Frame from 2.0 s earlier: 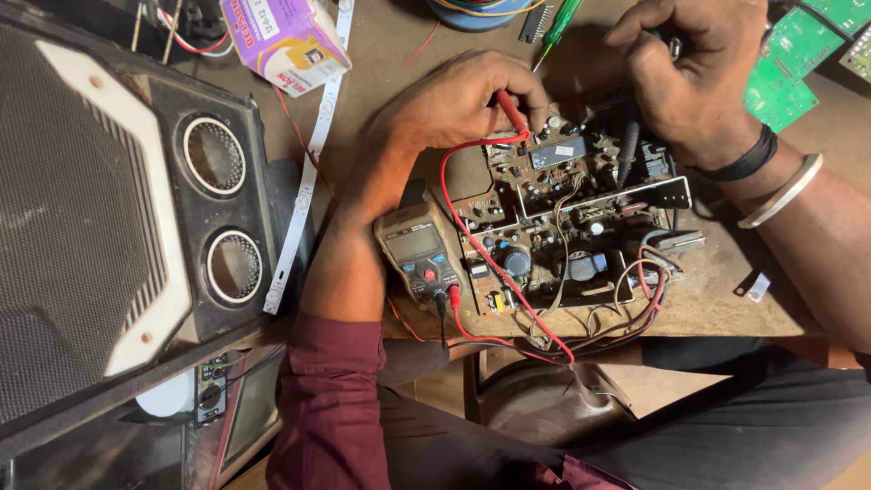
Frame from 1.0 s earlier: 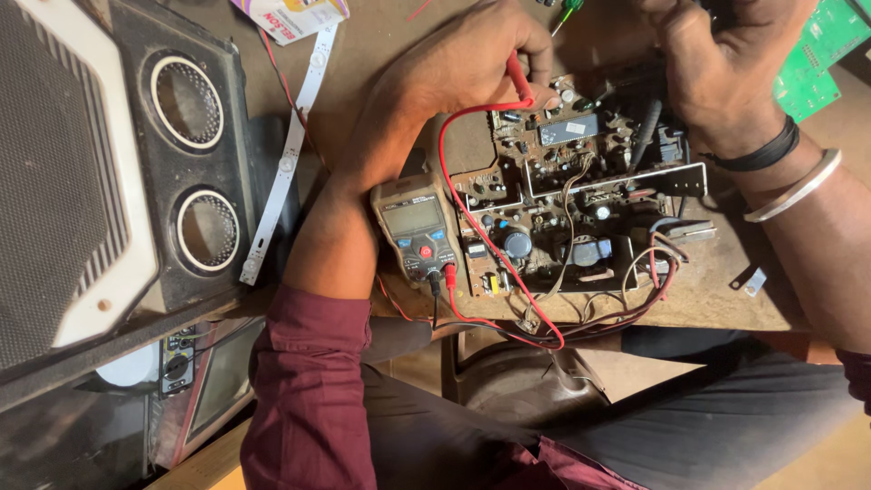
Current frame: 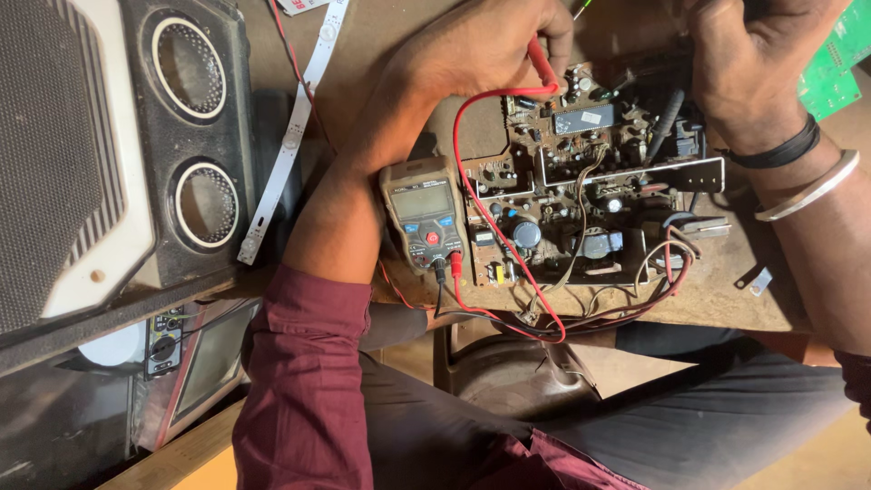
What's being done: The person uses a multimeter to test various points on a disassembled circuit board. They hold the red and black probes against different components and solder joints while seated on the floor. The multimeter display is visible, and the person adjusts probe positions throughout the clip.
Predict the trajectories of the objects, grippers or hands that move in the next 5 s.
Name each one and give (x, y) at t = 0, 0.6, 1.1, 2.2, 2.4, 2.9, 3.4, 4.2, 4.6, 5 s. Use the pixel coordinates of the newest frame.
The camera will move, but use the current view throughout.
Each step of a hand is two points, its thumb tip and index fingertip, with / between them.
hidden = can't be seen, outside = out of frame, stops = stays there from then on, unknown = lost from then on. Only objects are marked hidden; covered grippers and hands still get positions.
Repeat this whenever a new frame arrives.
red multimeter probe: (542, 65) (540, 60) (521, 9) outside outside outside outside outside stops
left hand: (548, 83)/(553, 72) (558, 78)/(550, 65) outside/(558, 24) (547, 42)/(550, 35) (559, 35)/(559, 25) (539, 35)/(535, 30) (511, 45)/(505, 47) (519, 52)/(508, 49) (520, 51)/(505, 47) (522, 44)/(512, 39)
right hand: outside/(696, 24) outside/(693, 20) (730, 2)/(695, 15) outside outside outside outside/(701, 7) (733, 2)/(697, 9) outside/(695, 4) (729, 4)/(685, 7)

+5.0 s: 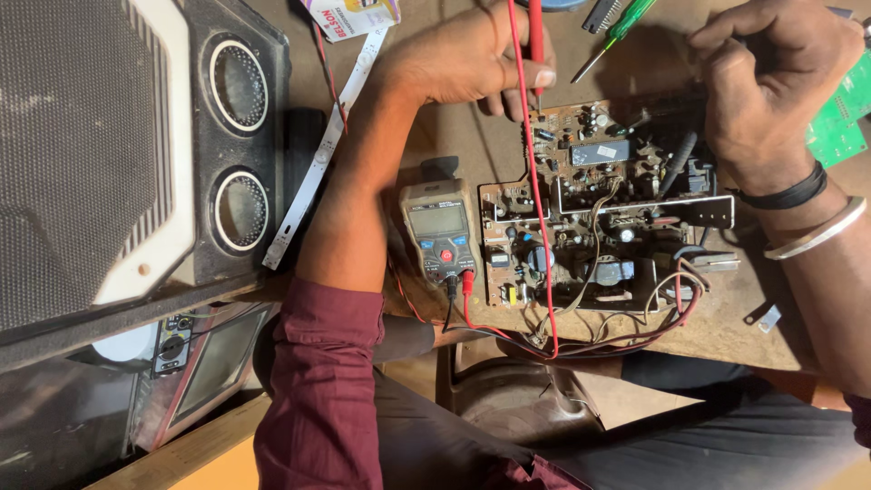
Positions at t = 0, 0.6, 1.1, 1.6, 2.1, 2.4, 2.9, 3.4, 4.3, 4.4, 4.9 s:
red multimeter probe: (536, 38) (552, 40) (557, 36) (556, 39) (554, 36) (554, 39) (553, 41) (553, 33) (564, 28) (568, 21) (570, 12)
left hand: (551, 78)/(540, 73) (568, 79)/(556, 76) (572, 73)/(559, 72) (574, 77)/(566, 74) (572, 73)/(564, 69) (570, 77)/(561, 76) (567, 79)/(562, 74) (568, 79)/(560, 76) (569, 83)/(566, 71) (575, 82)/(574, 69) (575, 78)/(571, 69)
right hand: (745, 54)/(704, 55) (741, 49)/(707, 56) (747, 42)/(707, 52) (738, 41)/(703, 51) (742, 45)/(709, 52) (740, 41)/(708, 48) (767, 51)/(722, 50) (747, 53)/(708, 48) (747, 56)/(724, 51) (740, 55)/(720, 53) (735, 38)/(723, 49)

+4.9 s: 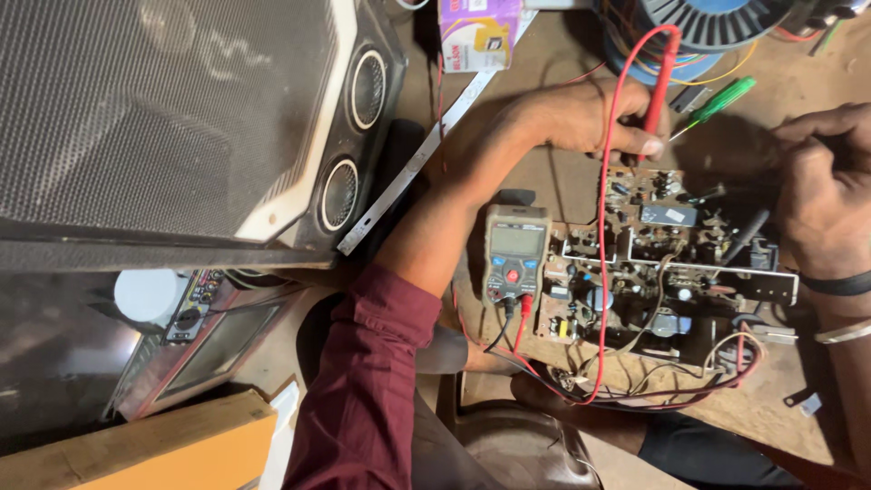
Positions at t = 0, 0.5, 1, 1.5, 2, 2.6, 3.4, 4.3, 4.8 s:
red multimeter probe: (659, 98) (648, 107) (652, 101) (665, 103) (658, 101) (646, 114) (638, 112) stops
left hand: (654, 152)/(650, 144) (654, 161)/(655, 157) (654, 158)/(657, 153) (662, 154)/(658, 147) (660, 158)/(654, 152) (650, 164)/(649, 154) (643, 154)/(641, 151) (640, 161)/(642, 162) (644, 156)/(645, 155)
right hand: (805, 146)/(793, 152) (802, 142)/(789, 151) (811, 145)/(784, 146) (814, 141)/(787, 144) (812, 141)/(785, 147) (803, 150)/(776, 152) (794, 150)/(768, 152) (793, 150)/(766, 154) (799, 157)/(771, 158)

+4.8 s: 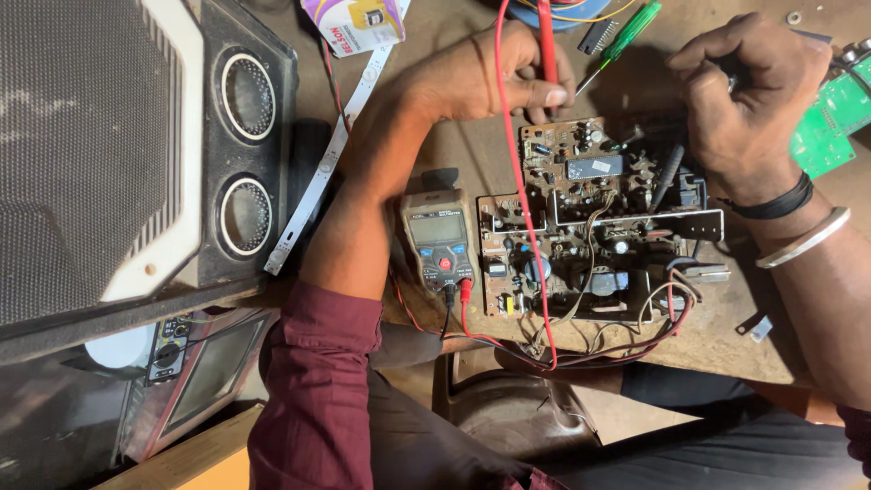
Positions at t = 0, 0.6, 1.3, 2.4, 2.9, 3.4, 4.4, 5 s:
left hand: (565, 102)/(568, 99) (570, 107)/(582, 99) (568, 110)/(578, 104) (577, 109)/(588, 104) (575, 112)/(586, 105) (577, 108)/(587, 101) (572, 112)/(581, 110) (571, 120)/(576, 115)
right hand: (724, 75)/(696, 82) (715, 78)/(693, 82) (715, 72)/(695, 80) (715, 68)/(693, 72) (745, 70)/(718, 74) (738, 68)/(711, 74) stops

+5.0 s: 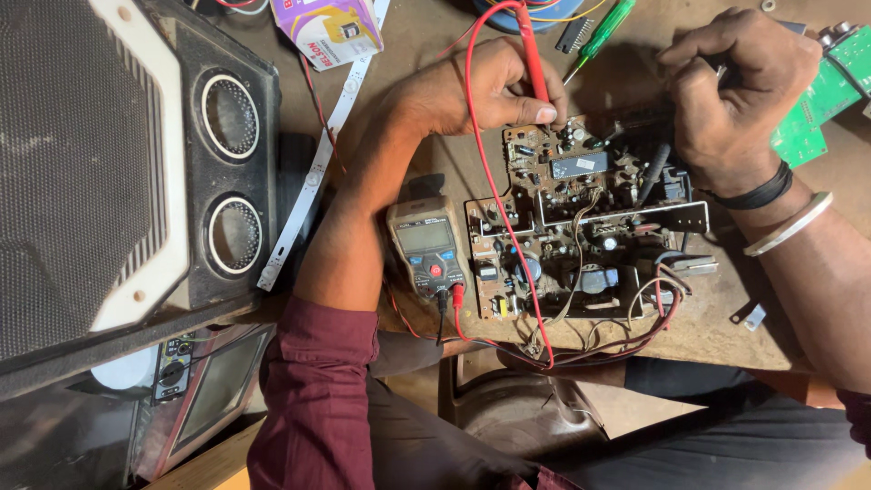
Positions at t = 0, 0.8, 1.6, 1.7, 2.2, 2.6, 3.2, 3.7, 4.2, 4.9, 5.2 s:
red multimeter probe: (535, 64) (536, 64) (535, 65) (535, 65) (535, 66) (534, 66) (534, 65) (538, 57) (515, 72) (551, 69) (593, 56)
left hand: (550, 121)/(556, 115) (552, 124)/(556, 116) (553, 123)/(556, 115) (552, 123)/(556, 115) (551, 120)/(557, 111) (551, 120)/(558, 115) (550, 122)/(558, 113) (549, 109)/(555, 104) (533, 123)/(525, 121) (567, 110)/(590, 48) (590, 120)/(542, 69)
right hand: (708, 61)/(680, 71) (710, 62)/(680, 69) (706, 58)/(676, 68) (711, 59)/(678, 66) (710, 62)/(674, 66) (710, 60)/(676, 68) (699, 64)/(676, 71) (705, 64)/(678, 69) (671, 93)/(659, 83) (719, 77)/(717, 60) (731, 58)/(712, 69)

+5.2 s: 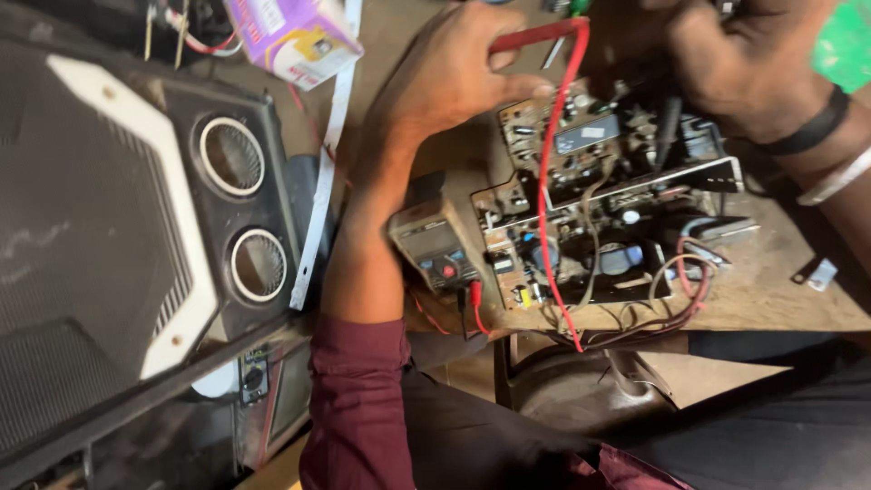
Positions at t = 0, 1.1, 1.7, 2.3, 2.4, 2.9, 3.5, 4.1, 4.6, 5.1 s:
red multimeter probe: (531, 35) (516, 71) (444, 39) (433, 63) (430, 67) (448, 72) (449, 69) (461, 67) (461, 60) (449, 66)
left hand: (546, 102)/(482, 63) (505, 129)/(468, 106) (478, 79)/(444, 83) (481, 111)/(490, 92) (478, 118)/(483, 107) (484, 131)/(483, 121) (482, 128)/(484, 116) (489, 131)/(499, 112) (491, 123)/(502, 101) (480, 130)/(496, 109)
right hand: outside/(663, 12) (657, 10)/(620, 25) (652, 11)/(623, 24) (640, 15)/(616, 30) (642, 19)/(616, 30) (641, 17)/(618, 31) (646, 13)/(620, 27) (648, 3)/(629, 19) (607, 12)/(603, 22) outside/(610, 9)

